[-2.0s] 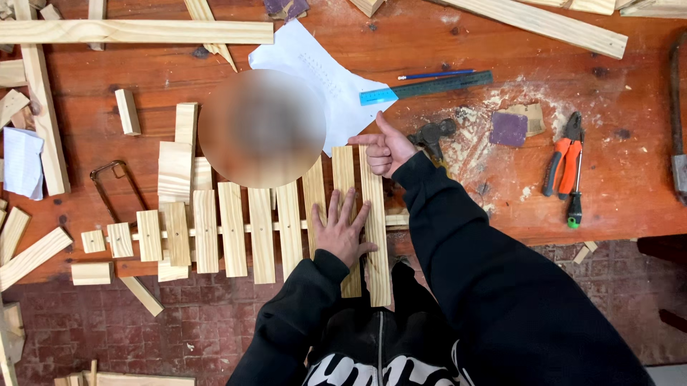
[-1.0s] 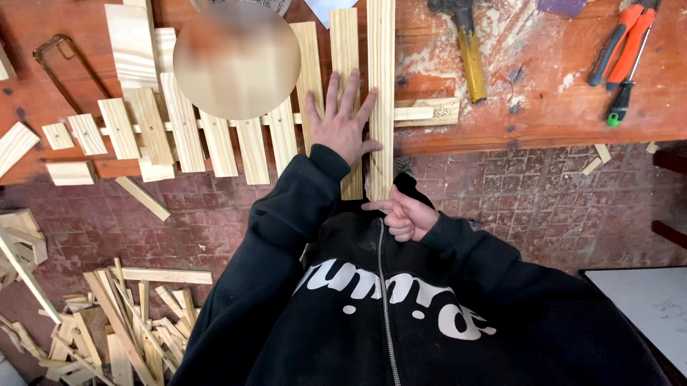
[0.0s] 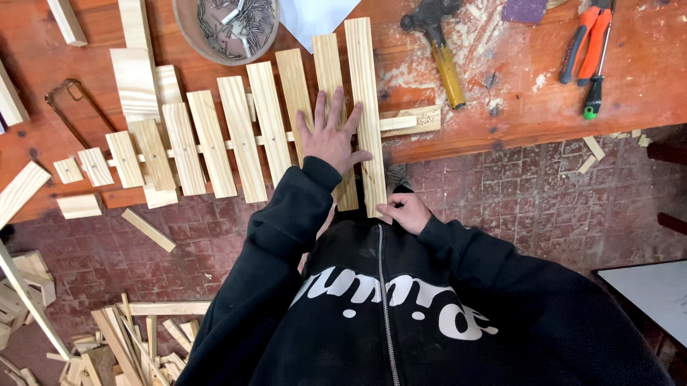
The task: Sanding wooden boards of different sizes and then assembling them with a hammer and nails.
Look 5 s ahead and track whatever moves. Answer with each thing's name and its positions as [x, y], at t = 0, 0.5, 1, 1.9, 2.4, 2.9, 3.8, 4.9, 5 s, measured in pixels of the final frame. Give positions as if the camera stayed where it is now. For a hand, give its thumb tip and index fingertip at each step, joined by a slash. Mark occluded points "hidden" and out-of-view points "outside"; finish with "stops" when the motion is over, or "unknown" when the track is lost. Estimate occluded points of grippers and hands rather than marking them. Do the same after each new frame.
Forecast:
right hand: [378, 205]/[383, 208] [378, 206]/[382, 209] [378, 204]/[383, 206] [379, 205]/[383, 207] [378, 205]/[384, 208] [417, 194]/[407, 189] [394, 143]/[391, 133] [376, 128]/[375, 126] [376, 128]/[375, 125]

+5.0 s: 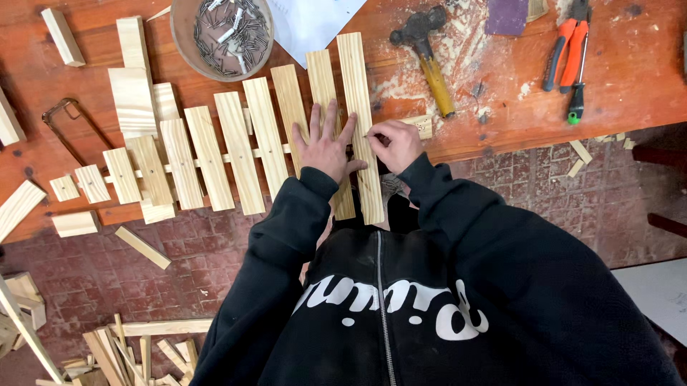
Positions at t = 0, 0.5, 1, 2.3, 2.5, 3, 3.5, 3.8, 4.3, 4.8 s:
left hand: [365, 166]/[354, 116] [365, 166]/[354, 116] [365, 166]/[354, 117] [364, 156]/[354, 123] [362, 144]/[360, 129] stops

